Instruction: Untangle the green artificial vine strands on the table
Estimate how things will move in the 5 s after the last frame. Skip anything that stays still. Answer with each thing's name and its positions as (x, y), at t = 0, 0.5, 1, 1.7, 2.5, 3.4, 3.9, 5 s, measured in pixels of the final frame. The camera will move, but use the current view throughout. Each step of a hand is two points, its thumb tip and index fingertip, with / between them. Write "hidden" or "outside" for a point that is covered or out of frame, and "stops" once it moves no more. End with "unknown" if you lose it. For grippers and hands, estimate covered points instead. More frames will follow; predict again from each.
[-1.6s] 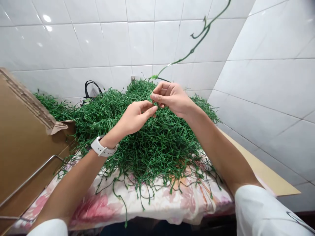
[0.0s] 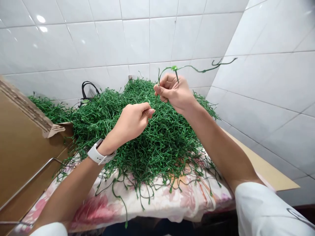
long green artificial vine sprig: (188, 66) (202, 57) (191, 53) (188, 54) (191, 67) outside (199, 42) hidden
left hand: (151, 111)/(147, 121) (168, 120)/(165, 130) (136, 99)/(136, 100) (154, 111)/(152, 118) (146, 115)/(144, 120) (128, 102)/(128, 101) (123, 108)/(123, 105) (86, 108)/(101, 105)
right hand: (151, 87)/(161, 89) (174, 71)/(184, 77) (165, 75)/(172, 80) (155, 81)/(164, 85) (151, 72)/(164, 84) (278, 6)/(240, 29) (197, 65)/(203, 72) unknown

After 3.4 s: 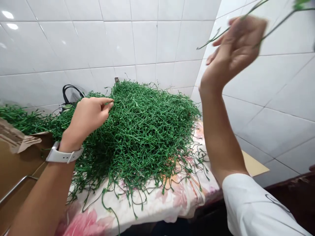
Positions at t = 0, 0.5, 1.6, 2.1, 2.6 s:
long green artificial vine sprig: (281, 20) (178, 46) hidden hidden hidden
left hand: (114, 106)/(114, 105) (108, 112)/(109, 110) (65, 115)/(83, 110) (76, 129)/(75, 120) (65, 135)/(75, 125)
right hand: (237, 17)/(211, 35) (178, 68)/(184, 74) unknown

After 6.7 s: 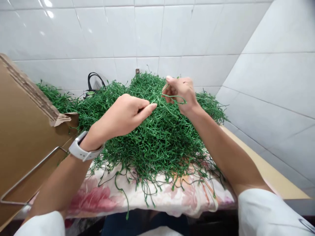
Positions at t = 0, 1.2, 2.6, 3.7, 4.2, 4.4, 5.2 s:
left hand: (154, 106)/(135, 117) (154, 102)/(135, 116) (154, 104)/(138, 114) (151, 95)/(135, 117) (152, 97)/(137, 114) (155, 97)/(138, 117) (156, 109)/(146, 122)
right hand: (166, 68)/(163, 94) (159, 100)/(168, 103) (167, 89)/(159, 97) (166, 92)/(167, 95) (165, 95)/(163, 106) (163, 104)/(165, 107) (166, 91)/(157, 100)

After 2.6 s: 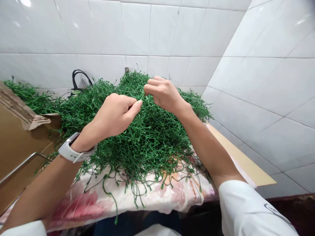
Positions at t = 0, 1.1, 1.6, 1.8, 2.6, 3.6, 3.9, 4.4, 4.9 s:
tangled bunch of green budded vine strands: (143, 100) (147, 99) (141, 96) (142, 96) (144, 102) (148, 95) (145, 100) (145, 100) (156, 114)
left hand: (140, 104)/(123, 114) (134, 94)/(118, 117) (136, 96)/(121, 114) (138, 96)/(122, 117) (142, 108)/(133, 122) (140, 96)/(129, 119) (142, 99)/(132, 121) (145, 104)/(129, 121) (154, 114)/(127, 148)
right hand: (154, 88)/(147, 97) (154, 91)/(156, 95) (148, 94)/(149, 106) (147, 103)/(150, 106) (153, 90)/(144, 99) (157, 82)/(151, 103) (146, 107)/(150, 111) (152, 92)/(147, 102) (165, 84)/(170, 90)

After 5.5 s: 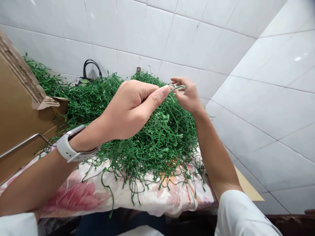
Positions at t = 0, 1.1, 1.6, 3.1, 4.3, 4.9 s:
tangled bunch of green budded vine strands: (165, 105) (174, 107) (164, 107) (154, 129) (162, 97) (166, 108)
left hand: (178, 87)/(143, 114) (170, 83)/(141, 124) (168, 92)/(142, 117) (181, 112)/(161, 113) (172, 89)/(161, 98) (176, 93)/(159, 99)
right hand: (168, 88)/(168, 83) (186, 80)/(188, 89) (175, 84)/(175, 92) (193, 71)/(178, 82) (160, 84)/(166, 86) (162, 80)/(166, 88)

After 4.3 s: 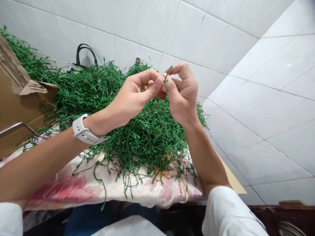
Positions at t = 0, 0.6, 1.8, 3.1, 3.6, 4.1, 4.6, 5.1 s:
tangled bunch of green budded vine strands: (162, 88) (165, 101) (163, 98) (168, 116) (150, 100) (146, 90) (155, 78) (164, 95)
left hand: (174, 80)/(161, 89) (178, 85)/(159, 90) (159, 52)/(157, 82) (162, 121)/(157, 127) (158, 98)/(157, 89) (152, 89)/(152, 79) (165, 98)/(166, 65) (163, 87)/(167, 77)
right hand: (161, 74)/(167, 77) (165, 68)/(167, 79) (177, 62)/(178, 72) (174, 71)/(173, 73) (182, 70)/(184, 77) (169, 70)/(168, 83) (166, 68)/(161, 85) (166, 67)/(165, 82)

